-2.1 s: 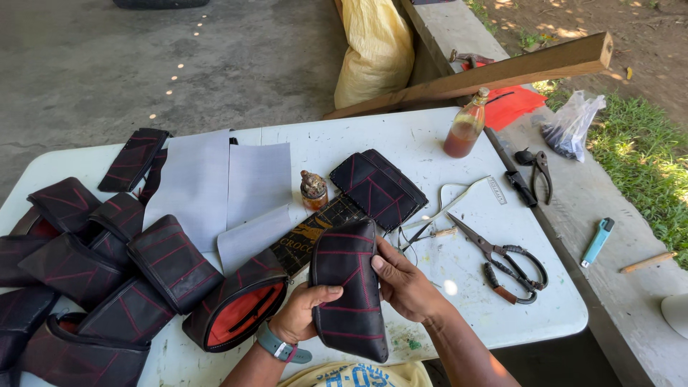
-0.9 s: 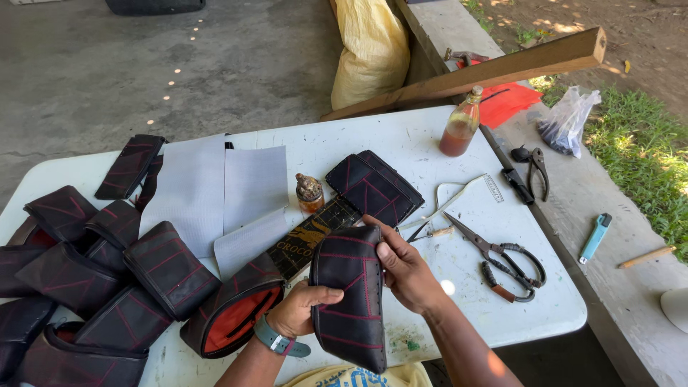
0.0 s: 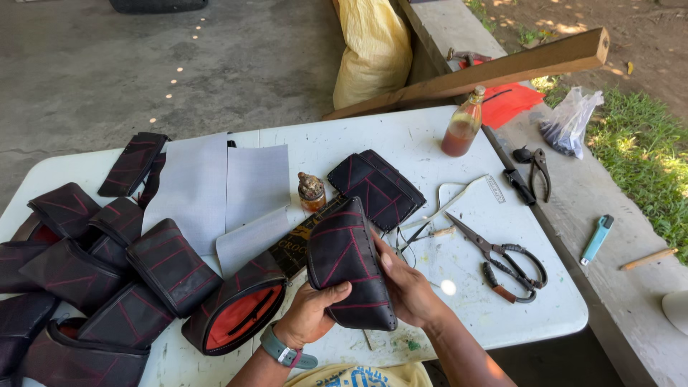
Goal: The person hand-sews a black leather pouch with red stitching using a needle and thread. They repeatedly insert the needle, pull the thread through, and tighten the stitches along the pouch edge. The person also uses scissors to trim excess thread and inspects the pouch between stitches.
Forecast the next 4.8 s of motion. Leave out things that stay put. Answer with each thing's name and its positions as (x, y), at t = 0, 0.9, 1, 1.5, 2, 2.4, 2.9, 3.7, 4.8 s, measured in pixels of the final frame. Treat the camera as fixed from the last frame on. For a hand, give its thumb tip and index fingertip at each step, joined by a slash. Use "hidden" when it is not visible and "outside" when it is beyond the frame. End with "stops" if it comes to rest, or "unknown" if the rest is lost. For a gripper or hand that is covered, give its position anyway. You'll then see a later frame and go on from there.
black leather pouch with red stitching: (347, 266) (334, 248) (334, 248) (336, 245) (343, 279) (351, 256) (345, 273) (361, 298) (355, 258)
left hand: (345, 285)/(356, 264) (352, 298)/(361, 277) (356, 299)/(365, 282) (344, 275)/(353, 254) (338, 267)/(375, 260) (351, 305)/(370, 275) (345, 292)/(353, 261) (347, 296)/(368, 292) (333, 259)/(342, 233)
right hand: (384, 252)/(366, 232) (384, 271)/(362, 239) (381, 277)/(361, 240) (395, 262)/(371, 231) (392, 252)/(383, 221) (412, 266)/(367, 238) (382, 261)/(351, 267) (393, 244)/(366, 231) (412, 236)/(358, 240)

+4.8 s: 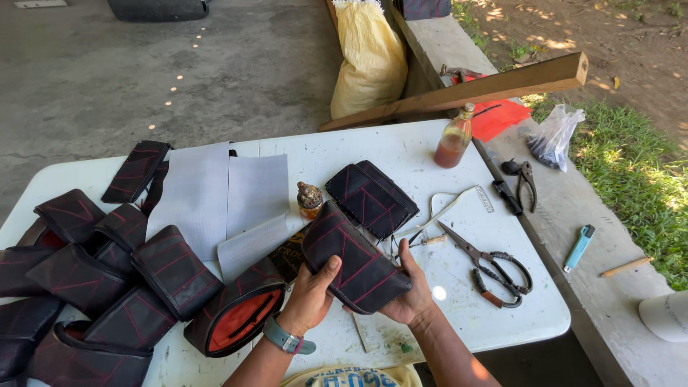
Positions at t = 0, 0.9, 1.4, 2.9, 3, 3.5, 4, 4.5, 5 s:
black leather pouch with red stitching: (353, 260) (336, 259) (335, 273) (357, 275) (353, 275) (297, 263) (229, 278) (237, 267) (237, 267)
black leather pouch with red lining: (237, 309) (237, 309) (237, 309) (297, 299) (296, 299) (255, 305) (181, 315) (185, 299) (185, 299)
left hand: (332, 261)/(340, 236) (303, 241)/(344, 241) (321, 273)/(312, 238) (284, 302)/(273, 274) (298, 308)/(273, 270) (259, 295)/(233, 273) (203, 305)/(131, 298) (221, 302)/(185, 285) (330, 257)/(312, 226)
right hand: (407, 238)/(356, 244) (340, 304)/(348, 272) (382, 269)/(356, 250) (347, 288)/(350, 269) (345, 289)/(345, 278) (355, 286)/(362, 262) (411, 217)/(412, 209) (428, 175)/(435, 170) (400, 192)/(405, 170)

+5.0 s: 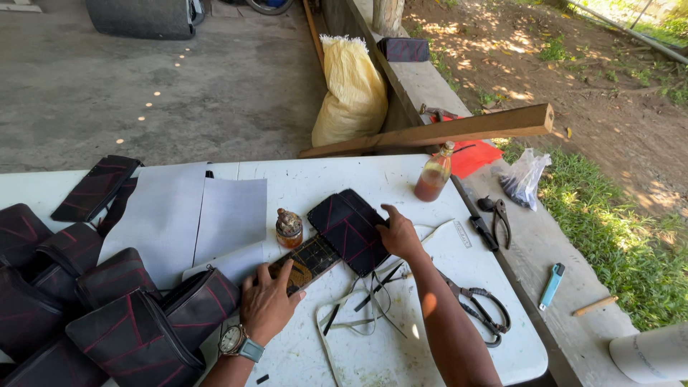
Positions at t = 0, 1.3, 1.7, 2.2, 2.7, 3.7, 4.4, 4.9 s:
flat black leather pouch with red stitching: (369, 218) (498, 204) (345, 276) (294, 311) (309, 316) (322, 307) (340, 281) (334, 291)
left hand: (304, 293)/(287, 258) (406, 281)/(419, 236) (338, 269)/(338, 239) (289, 302)/(285, 272) (287, 339)/(311, 299) (283, 324)/(314, 265) (323, 331)/(303, 263) (314, 351)/(317, 285)
right hand: (379, 226)/(385, 204) (495, 250)/(510, 225) (374, 298)/(382, 269) (341, 332)/(339, 330) (327, 325)/(330, 320) (342, 306)/(343, 287) (350, 315)/(348, 283) (357, 326)/(351, 279)

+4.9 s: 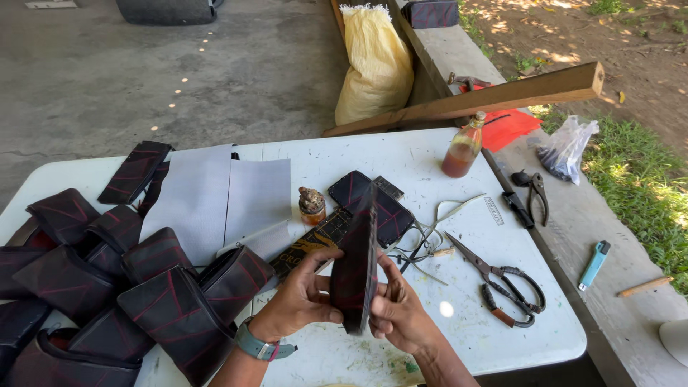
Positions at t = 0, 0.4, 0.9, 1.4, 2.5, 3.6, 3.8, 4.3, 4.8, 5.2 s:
flat black leather pouch with red stitching: (356, 261) (364, 273) (369, 233) (369, 238) (361, 267) (357, 263) stops
left hand: (338, 318)/(340, 256) (353, 269)/(346, 240) (344, 244)/(343, 227) (347, 247)/(346, 231) (348, 270)/(337, 228) (366, 275)/(337, 230) (365, 275)/(336, 232) (363, 273)/(339, 232) (368, 282)/(344, 232) (367, 276)/(340, 227)
right hand: (379, 295)/(374, 251) (379, 274)/(382, 241) (379, 267)/(369, 256) (398, 258)/(371, 254) (385, 281)/(389, 244) (376, 272)/(384, 248) (372, 273)/(388, 245) (370, 283)/(385, 243) (373, 284)/(392, 242) (371, 300)/(386, 237)

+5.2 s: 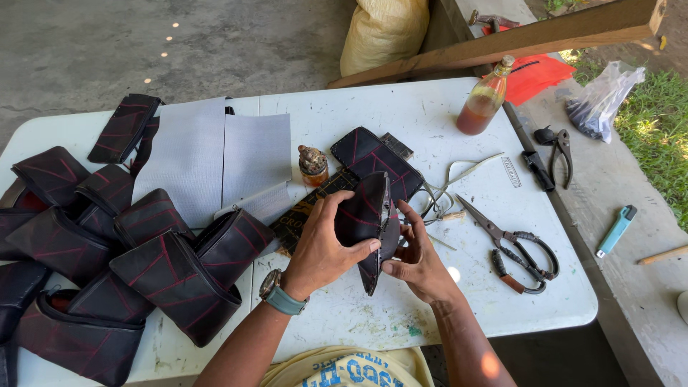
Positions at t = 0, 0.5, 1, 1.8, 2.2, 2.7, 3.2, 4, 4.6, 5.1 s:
flat black leather pouch with red stitching: (369, 228) (374, 231) (370, 229) (370, 229) (374, 258) (376, 250) (369, 266) (369, 269) (373, 274) (357, 291)
left hand: (378, 245)/(350, 193) (379, 249)/(356, 197) (371, 272)/(348, 199) (372, 269)/(354, 199) (375, 295)/(372, 219) (383, 256)/(367, 208) (359, 231)/(361, 200) (368, 235)/(360, 204) (373, 244)/(360, 215) (359, 251)/(360, 207)
right hand: (382, 269)/(399, 204) (375, 267)/(394, 209) (376, 259)/(400, 202) (377, 275)/(400, 203) (385, 250)/(390, 207) (380, 244)/(381, 214) (385, 241)/(376, 216) (379, 244)/(375, 223) (381, 245)/(372, 245) (377, 248)/(365, 221)

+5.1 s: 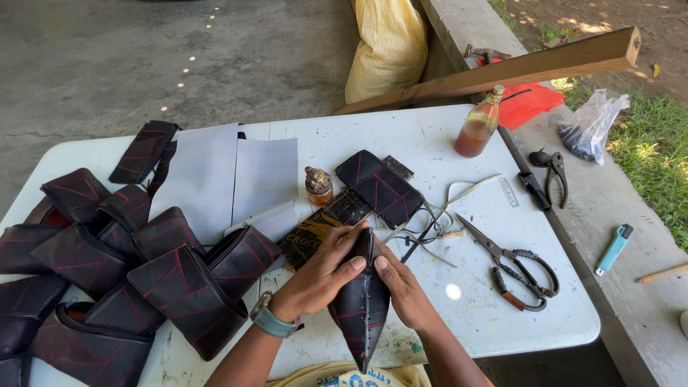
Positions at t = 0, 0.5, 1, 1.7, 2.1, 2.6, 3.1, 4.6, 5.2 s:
flat black leather pouch with red stitching: (361, 300) (359, 304) (366, 309) (368, 319) (358, 301) (369, 308) (372, 289) (353, 228) (359, 288)
left hand: (363, 260)/(363, 220) (360, 255)/(361, 229) (362, 255)/(363, 240) (371, 278)/(365, 245) (329, 277)/(341, 279) (370, 314)/(371, 309) (370, 289)/(364, 288) (336, 235)/(341, 227) (349, 302)/(344, 270)
right hand: (380, 259)/(369, 234) (374, 260)/(371, 233) (375, 259)/(369, 238) (384, 271)/(370, 250) (352, 342)/(348, 312) (387, 311)/(372, 290) (385, 291)/(383, 295) (425, 247)/(432, 208) (361, 286)/(358, 255)

